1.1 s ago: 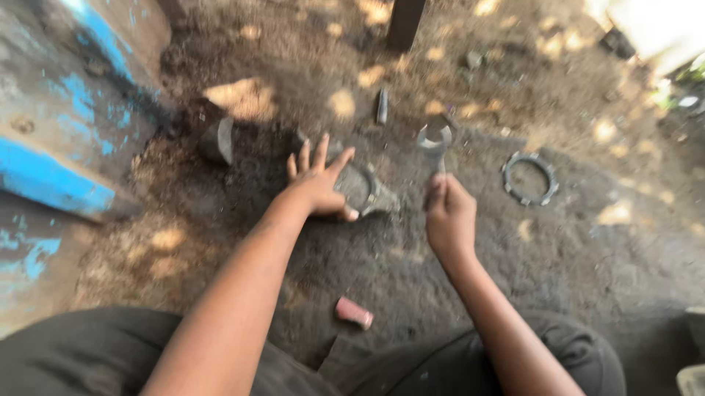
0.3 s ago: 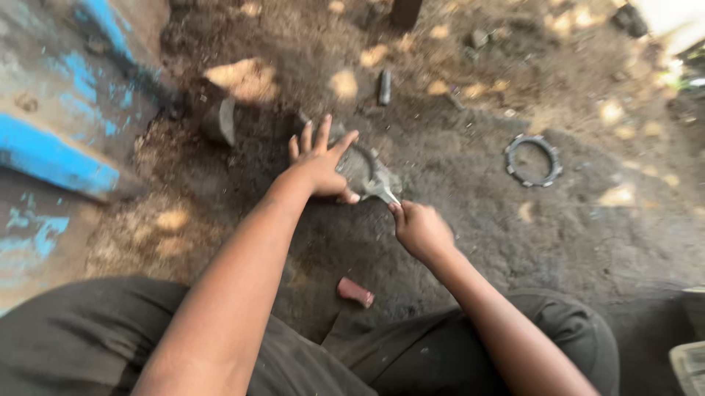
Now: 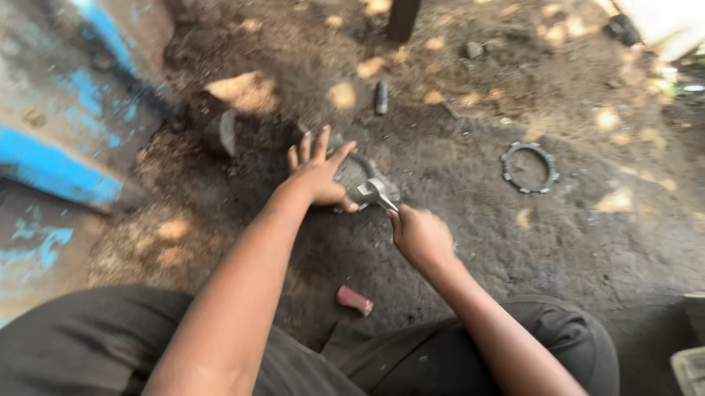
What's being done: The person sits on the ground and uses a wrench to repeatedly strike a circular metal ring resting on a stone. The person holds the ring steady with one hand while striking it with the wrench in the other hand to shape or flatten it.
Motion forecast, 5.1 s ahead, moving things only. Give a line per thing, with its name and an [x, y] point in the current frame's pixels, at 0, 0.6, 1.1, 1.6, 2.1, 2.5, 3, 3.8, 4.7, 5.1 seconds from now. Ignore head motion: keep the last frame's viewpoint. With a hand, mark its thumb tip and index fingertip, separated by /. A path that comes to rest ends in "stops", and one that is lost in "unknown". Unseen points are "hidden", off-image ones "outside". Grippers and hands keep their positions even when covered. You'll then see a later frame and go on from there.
silver open-end wrench: [384, 201] [427, 164] [428, 146] [422, 159] [393, 179] [403, 158] [390, 190] [404, 171] [393, 196] [402, 171]
right hand: [402, 207]/[412, 215] [429, 176]/[429, 194] [429, 168]/[423, 184] [418, 173]/[419, 189] [404, 188]/[410, 195] [404, 186]/[410, 194] [409, 186]/[412, 192] [409, 185]/[414, 195] [398, 198]/[411, 207] [415, 181]/[421, 192]

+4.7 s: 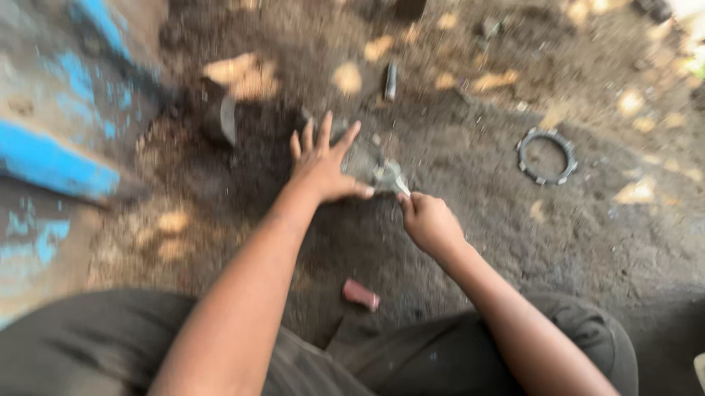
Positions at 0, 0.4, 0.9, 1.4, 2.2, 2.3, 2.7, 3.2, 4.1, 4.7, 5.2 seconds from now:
silver open-end wrench: [400, 185] [410, 159] [405, 169] [443, 145] [419, 139] [434, 129] [440, 132] [399, 181] [432, 133] [406, 164] [406, 159]
left hand: [368, 197]/[357, 123] [370, 197]/[357, 124] [370, 196]/[358, 122] [361, 193]/[353, 114] [360, 200]/[359, 124] [364, 200]/[358, 125] [366, 201]/[359, 126] [363, 201]/[359, 127] [362, 201]/[357, 128] [361, 206]/[356, 133] [355, 202]/[339, 126]
right hand: [406, 187]/[419, 196] [423, 170]/[429, 181] [422, 171]/[420, 175] [440, 160]/[446, 169] [427, 160]/[429, 171] [432, 155]/[432, 171] [430, 159]/[430, 176] [414, 183]/[424, 189] [425, 156]/[435, 178] [411, 184]/[421, 193] [411, 172]/[417, 184]

